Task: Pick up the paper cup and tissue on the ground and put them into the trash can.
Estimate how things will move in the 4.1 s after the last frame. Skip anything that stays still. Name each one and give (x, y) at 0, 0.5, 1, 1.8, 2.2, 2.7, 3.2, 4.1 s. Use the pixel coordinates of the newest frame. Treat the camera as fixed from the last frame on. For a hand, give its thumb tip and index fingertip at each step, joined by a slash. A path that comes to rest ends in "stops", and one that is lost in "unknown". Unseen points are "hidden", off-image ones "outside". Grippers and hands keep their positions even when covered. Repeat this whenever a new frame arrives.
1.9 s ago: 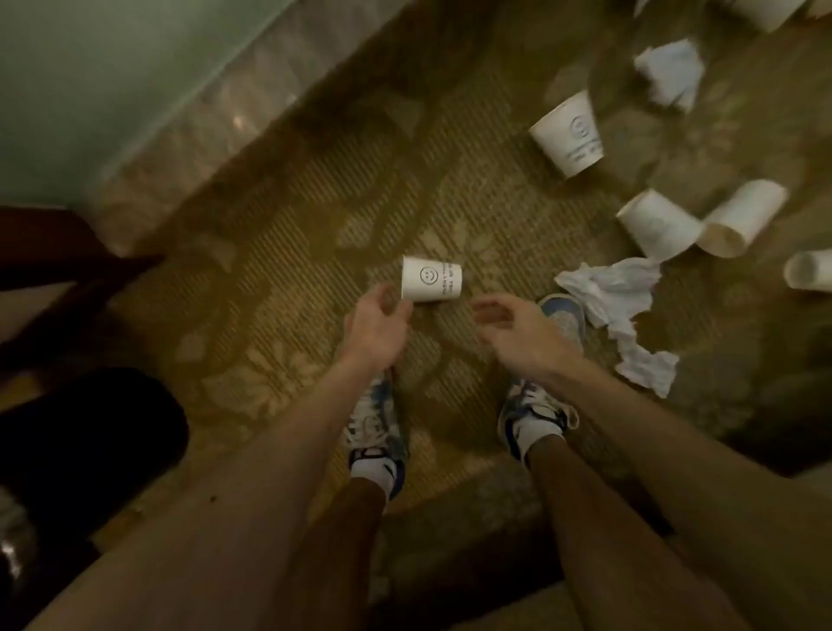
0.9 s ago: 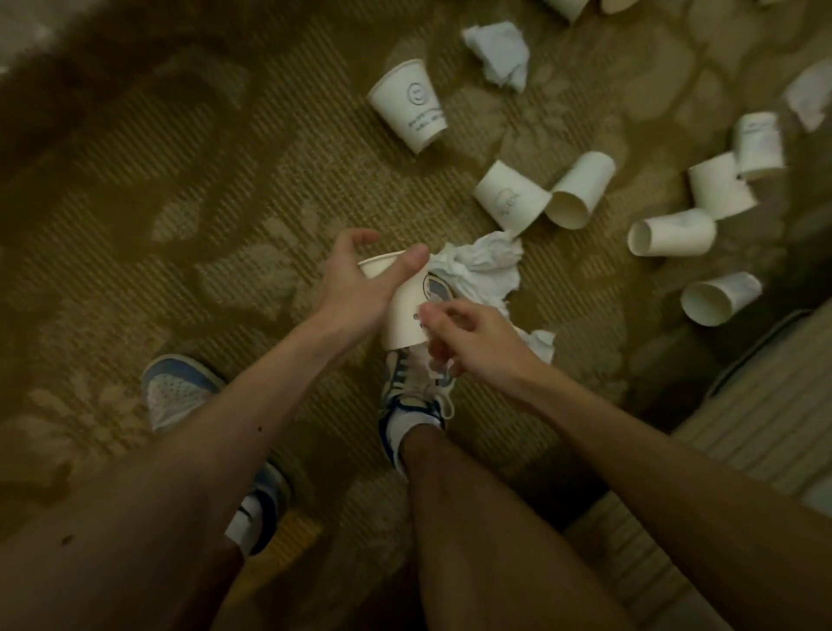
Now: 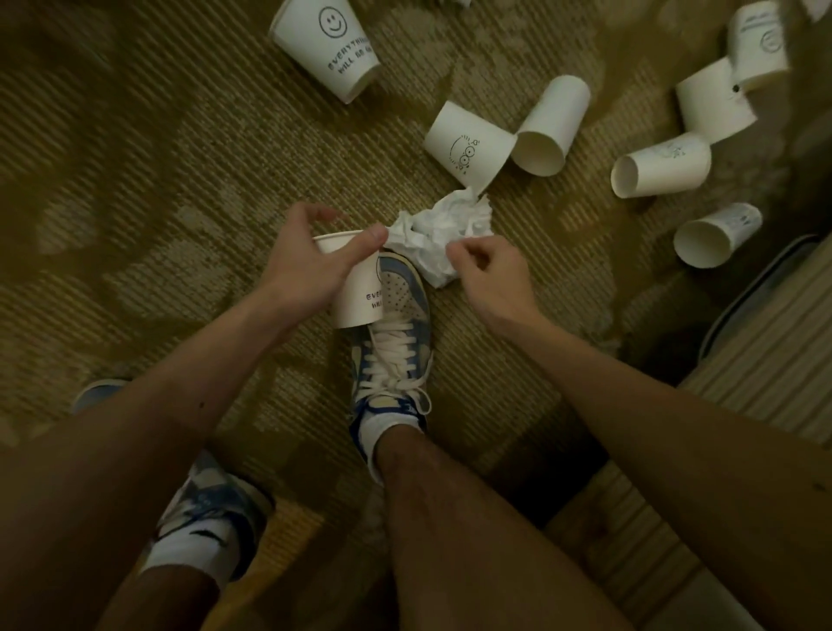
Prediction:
smiley-face paper cup: (355, 278) (352, 277) (349, 238) (362, 234) (347, 236) hidden hidden outside
large crumpled white tissue: (439, 234) (432, 225) (395, 187) (411, 204) (392, 200) hidden hidden outside
paper cup with glasses cartoon: (469, 146) (469, 146) (469, 146) (461, 141) (440, 169) hidden hidden outside
left hand: (383, 223)/(337, 210) (377, 223)/(330, 210) (360, 165)/(368, 186) (396, 179)/(388, 200) (380, 176)/(370, 198) unknown
right hand: (451, 244)/(455, 251) (428, 232)/(434, 209) (393, 203)/(377, 196) (458, 172)/(470, 126) (419, 175)/(466, 138) unknown

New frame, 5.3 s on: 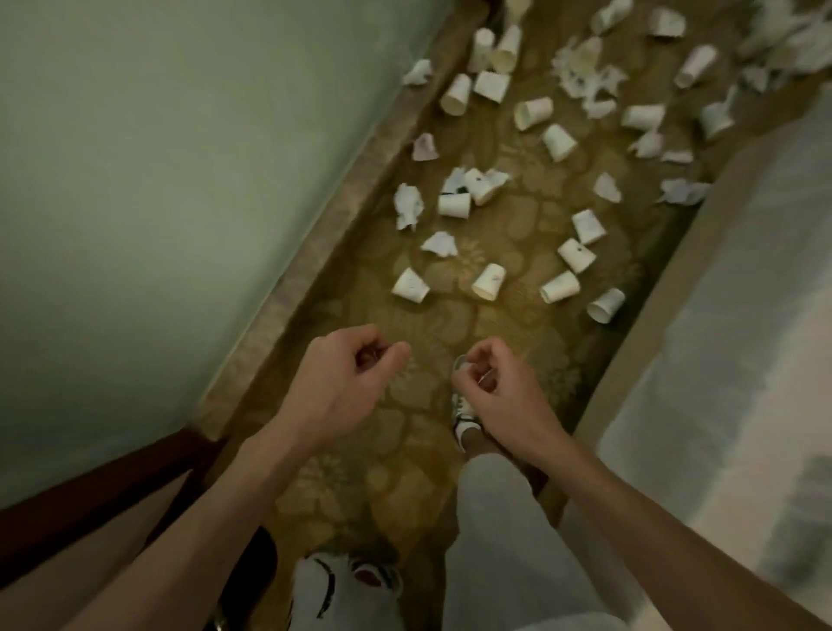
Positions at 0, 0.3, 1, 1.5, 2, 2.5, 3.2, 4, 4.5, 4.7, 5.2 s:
paper cup with small drawing: (489, 281) (489, 281) (489, 281) (483, 274) (460, 253) (469, 257) (472, 246) (487, 229) (479, 218) (481, 217) (503, 220)
crumpled white tissue: (439, 243) (439, 243) (439, 243) (439, 243) (439, 243) (445, 262) (417, 209) (449, 182) (427, 158) (427, 157) (502, 161)
left hand: (406, 346)/(384, 374) (482, 290)/(473, 299) (479, 274)/(475, 275) (476, 266)/(475, 263) (440, 240)/(438, 220) (446, 259)/(439, 256) (422, 215)/(416, 209) (460, 191)/(458, 184) (438, 168)/(430, 159) (438, 166)/(428, 160) (511, 177)/(508, 161)
right hand: (450, 369)/(460, 362) (522, 317)/(527, 312) (489, 277)/(500, 281) (478, 257)/(484, 262) (458, 234)/(456, 240) (463, 238)/(466, 242) (467, 229)/(468, 234) (485, 210)/(483, 214) (478, 200)/(474, 204) (481, 201)/(476, 203) (506, 205)/(499, 210)

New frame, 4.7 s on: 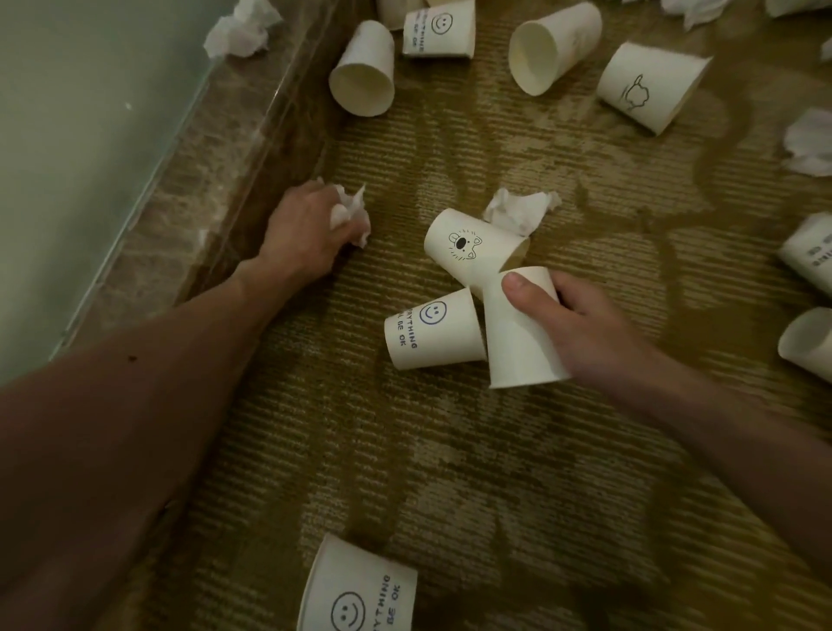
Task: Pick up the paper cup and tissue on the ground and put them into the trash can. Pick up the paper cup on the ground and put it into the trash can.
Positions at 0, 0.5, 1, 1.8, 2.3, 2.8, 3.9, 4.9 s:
paper cup with small drawing: (524, 328) (604, 319) (638, 350) hidden hidden hidden hidden hidden
crumpled white tissue: (342, 213) (537, 160) (583, 201) hidden hidden hidden hidden hidden
crumpled white tissue: (520, 209) (520, 209) (557, 240) hidden hidden hidden hidden hidden
left hand: (367, 222)/(345, 217) (571, 189)/(541, 159) (586, 230)/(567, 214) unknown
right hand: (512, 280)/(491, 287) (611, 268)/(571, 289) (657, 285)/(615, 322) unknown

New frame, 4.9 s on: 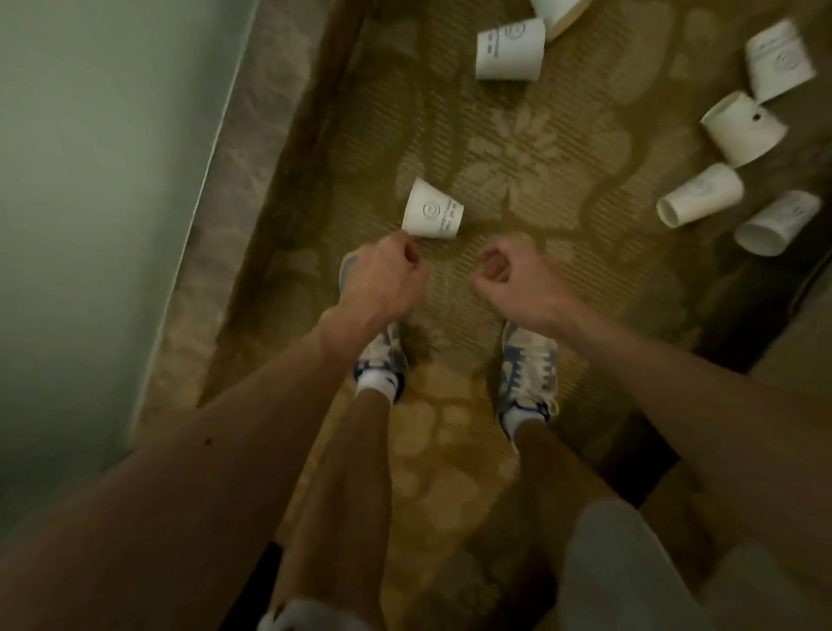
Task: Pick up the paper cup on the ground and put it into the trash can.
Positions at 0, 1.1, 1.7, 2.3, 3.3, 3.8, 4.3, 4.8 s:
smiley-face paper cup: (432, 211) (574, 222) (660, 188) (634, 200) (621, 203) (625, 194) (560, 183) (469, 161)
paper cup with glasses cartoon: (699, 195) (699, 195) (699, 195) (695, 195) (679, 202) (686, 190) (607, 194) (530, 145)
doodle-covered paper cup: (777, 224) (777, 224) (777, 224) (777, 224) (777, 224) (740, 207) (629, 221) (573, 159)
left hand: (425, 259)/(416, 257) (595, 199)/(582, 195) (714, 176)/(696, 186) (690, 185)/(655, 172) (697, 179)/(662, 192) (702, 164)/(669, 179) (632, 170)/(609, 180) (547, 110)/(528, 129)
right hand: (463, 274)/(473, 258) (603, 207)/(596, 207) (685, 187)/(673, 185) (706, 183)/(740, 195) (746, 205)/(756, 210) (758, 210)/(759, 217) (660, 193)/(667, 184) (593, 103)/(600, 95)

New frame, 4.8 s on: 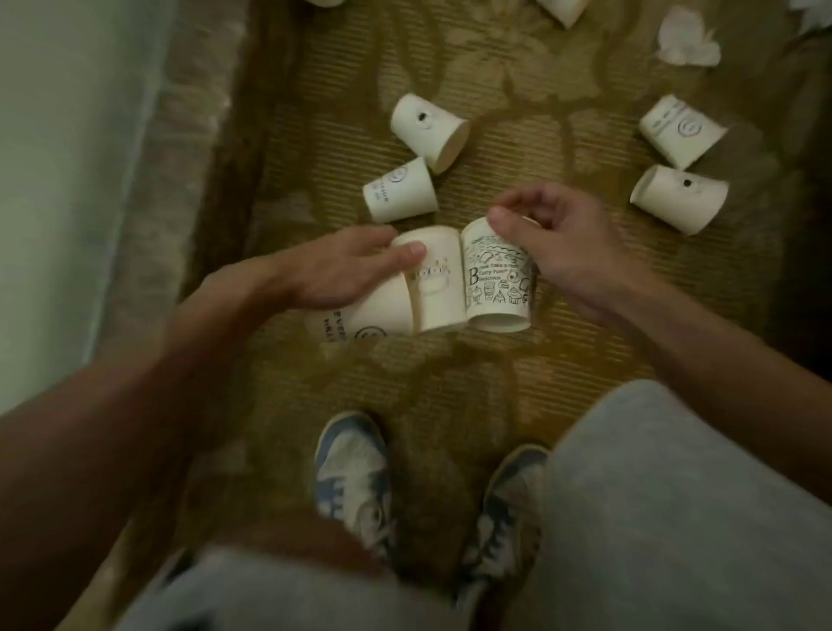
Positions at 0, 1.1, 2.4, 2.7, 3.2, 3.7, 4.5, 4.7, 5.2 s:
smiley-face paper cup: (365, 312) hidden outside hidden hidden hidden hidden hidden hidden
paper cup with glasses cartoon: (433, 277) hidden outside hidden hidden hidden hidden hidden hidden
doodle-covered paper cup: (498, 275) hidden outside hidden hidden hidden hidden hidden hidden

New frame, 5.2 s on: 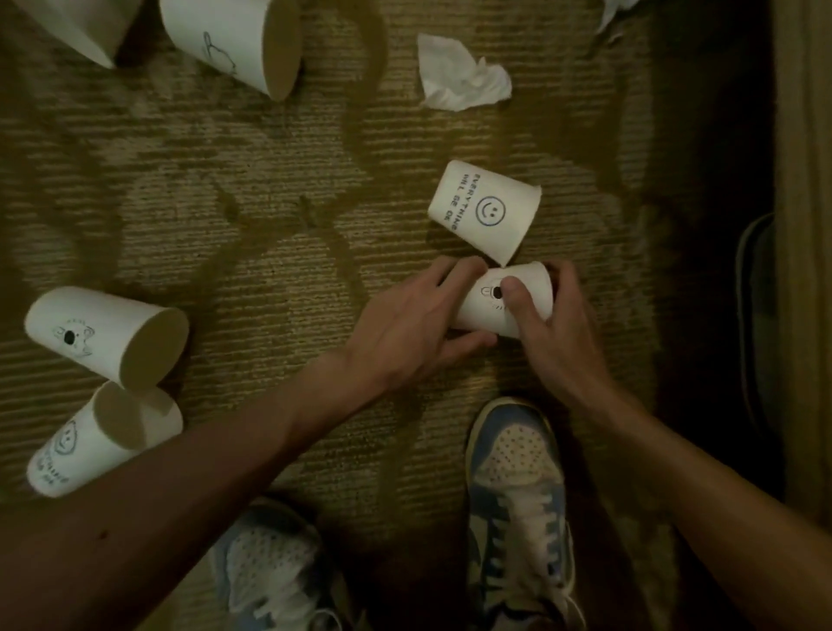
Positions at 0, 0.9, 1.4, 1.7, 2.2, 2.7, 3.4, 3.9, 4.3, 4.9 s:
paper cup with bear drawing: (503, 299) (365, 311) (342, 315) (291, 333) (207, 341) (193, 333) (119, 234) hidden hidden hidden
smiley-face paper cup: (485, 211) (463, 215) (441, 237) (388, 266) (257, 252) (244, 259) (148, 140) hidden hidden hidden
paper cup with bear drawing: (107, 337) (107, 337) (107, 337) (107, 337) (107, 337) (127, 316) (68, 236) hidden hidden hidden
left hand: (495, 335)/(484, 271) (407, 352)/(357, 304) (384, 341)/(346, 317) (313, 330)/(310, 320) (99, 322)/(80, 301) (175, 346)/(92, 255) outside/(90, 192) unknown
right hand: (504, 279)/(527, 263) (431, 202)/(482, 150) (404, 233)/(421, 232) (363, 245)/(333, 258) (226, 240)/(219, 244) (203, 251)/(210, 255) (97, 124)/(112, 123) unknown

